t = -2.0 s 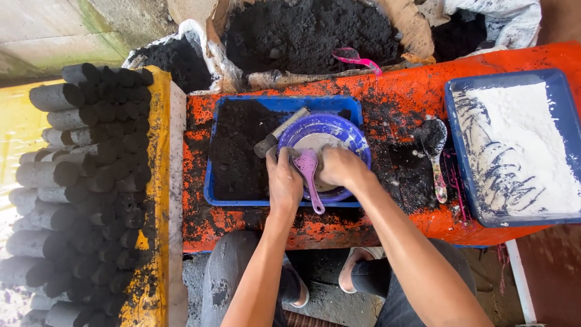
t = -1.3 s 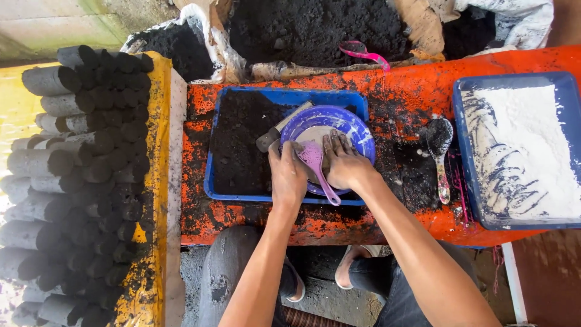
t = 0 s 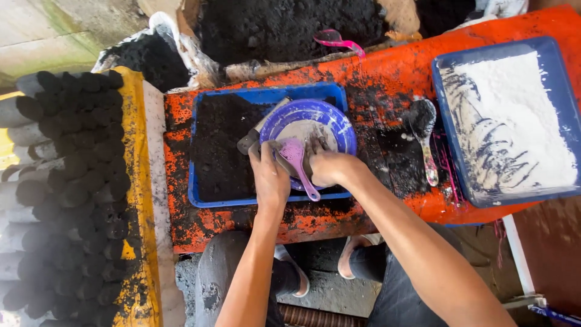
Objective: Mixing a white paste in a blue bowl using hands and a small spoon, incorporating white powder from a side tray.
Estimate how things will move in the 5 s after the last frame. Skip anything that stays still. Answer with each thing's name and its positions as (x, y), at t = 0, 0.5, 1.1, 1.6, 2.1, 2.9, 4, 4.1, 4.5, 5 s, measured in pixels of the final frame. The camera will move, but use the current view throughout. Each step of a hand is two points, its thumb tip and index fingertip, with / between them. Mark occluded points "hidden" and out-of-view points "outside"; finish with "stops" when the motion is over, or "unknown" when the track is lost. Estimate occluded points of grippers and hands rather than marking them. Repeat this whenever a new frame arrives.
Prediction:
light pink plastic spoon: (299, 166) (299, 166) (299, 166) (285, 125) (276, 117) (260, 113) stops
left hand: (272, 161)/(279, 148) (270, 161)/(279, 149) (271, 160)/(277, 144) (267, 158)/(271, 135) (266, 158)/(265, 132) (267, 161)/(256, 130) (267, 161)/(258, 130) stops
right hand: (318, 179)/(317, 171) (317, 153)/(316, 146) (310, 166)/(316, 163) (295, 162)/(292, 137) (295, 171)/(294, 143) (292, 170)/(292, 141) (297, 145)/(291, 125) (285, 138)/(283, 134) (287, 129)/(289, 143) (269, 137)/(277, 140)

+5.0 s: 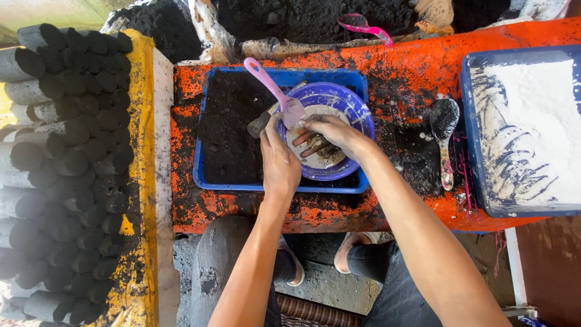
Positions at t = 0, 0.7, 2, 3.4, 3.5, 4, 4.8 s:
left hand: (281, 147)/(278, 114) (278, 147)/(277, 114) (279, 146)/(283, 120) (279, 146)/(287, 122) (279, 146)/(287, 121) (279, 145)/(286, 123) (279, 145)/(290, 128)
right hand: (288, 121)/(294, 125) (301, 159)/(305, 129) (345, 99)/(337, 104) (316, 158)/(320, 130) (311, 159)/(320, 130) (298, 136)/(306, 133) (346, 108)/(332, 114)

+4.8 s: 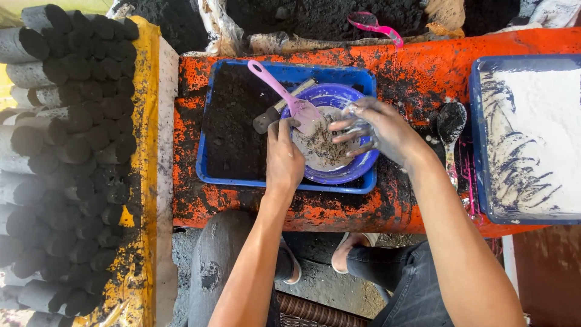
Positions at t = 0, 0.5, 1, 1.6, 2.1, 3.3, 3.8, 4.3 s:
left hand: (284, 142)/(297, 125) (287, 145)/(299, 126) (286, 144)/(297, 125) (285, 142)/(299, 129) (288, 138)/(306, 140) (289, 139)/(301, 133) (288, 141)/(303, 140) (287, 141)/(304, 142)
right hand: (356, 108)/(341, 114) (310, 163)/(315, 141) (361, 97)/(331, 91) (360, 107)/(353, 117) (372, 117)/(367, 128) (341, 119)/(328, 106) (325, 170)/(331, 142) (324, 132)/(328, 129)

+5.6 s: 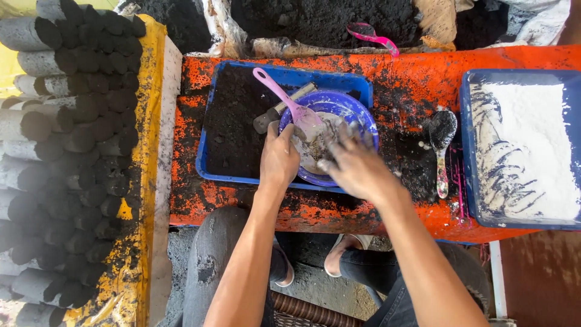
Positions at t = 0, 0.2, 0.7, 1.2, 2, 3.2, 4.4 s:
left hand: (283, 140)/(300, 140) (283, 139)/(300, 141) (283, 139)/(300, 142) (283, 138)/(299, 137) (286, 139)/(299, 127) (287, 140)/(297, 125) (299, 141)/(298, 127)
right hand: (318, 161)/(321, 140) (316, 169)/(324, 157) (323, 153)/(330, 138) (311, 159)/(320, 139) (319, 165)/(320, 144) (466, 87)/(474, 69) (488, 125)/(481, 113)

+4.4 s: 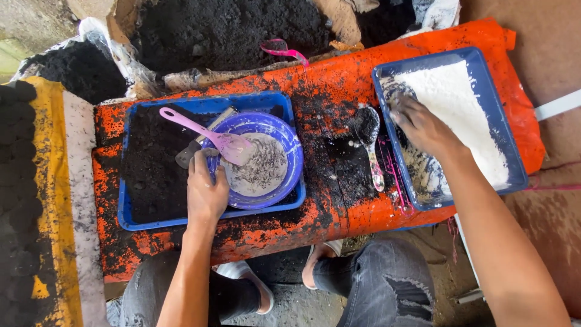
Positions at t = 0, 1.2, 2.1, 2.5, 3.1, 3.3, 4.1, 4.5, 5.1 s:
left hand: (218, 170)/(215, 155) (219, 168)/(221, 157) (218, 169)/(215, 155) (217, 170)/(214, 155) (213, 165)/(204, 151) (215, 164)/(204, 152) (218, 165)/(202, 151) (217, 166)/(198, 149) (216, 167)/(197, 148)
right hand: (394, 115)/(391, 104) (415, 190)/(419, 180) (414, 197)/(417, 191) (412, 205)/(421, 186) (406, 201)/(415, 186) (407, 197)/(417, 186) (445, 149)/(447, 183) (280, 142)/(291, 149) (246, 162)/(257, 153)

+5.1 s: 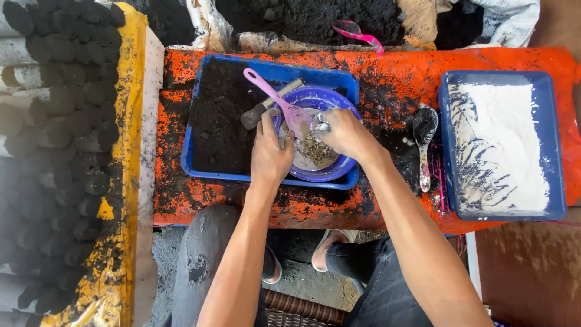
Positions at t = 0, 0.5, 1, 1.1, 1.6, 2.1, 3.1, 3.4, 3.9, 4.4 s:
left hand: (291, 136)/(277, 114) (290, 136)/(280, 114) (304, 141)/(303, 130) (308, 141)/(303, 127) (313, 126)/(306, 125) (307, 131)/(306, 132) (316, 116)/(315, 116) (310, 117)/(313, 118) (322, 120)/(317, 126) (321, 125)/(321, 125)
right hand: (316, 139)/(324, 132) (329, 138)/(325, 122) (336, 128)/(330, 113) (342, 123)/(337, 110) (355, 124)/(329, 117) (358, 137)/(331, 126) (364, 112)/(326, 100) (311, 150)/(307, 115) (329, 137)/(318, 108) (359, 125)/(329, 102)

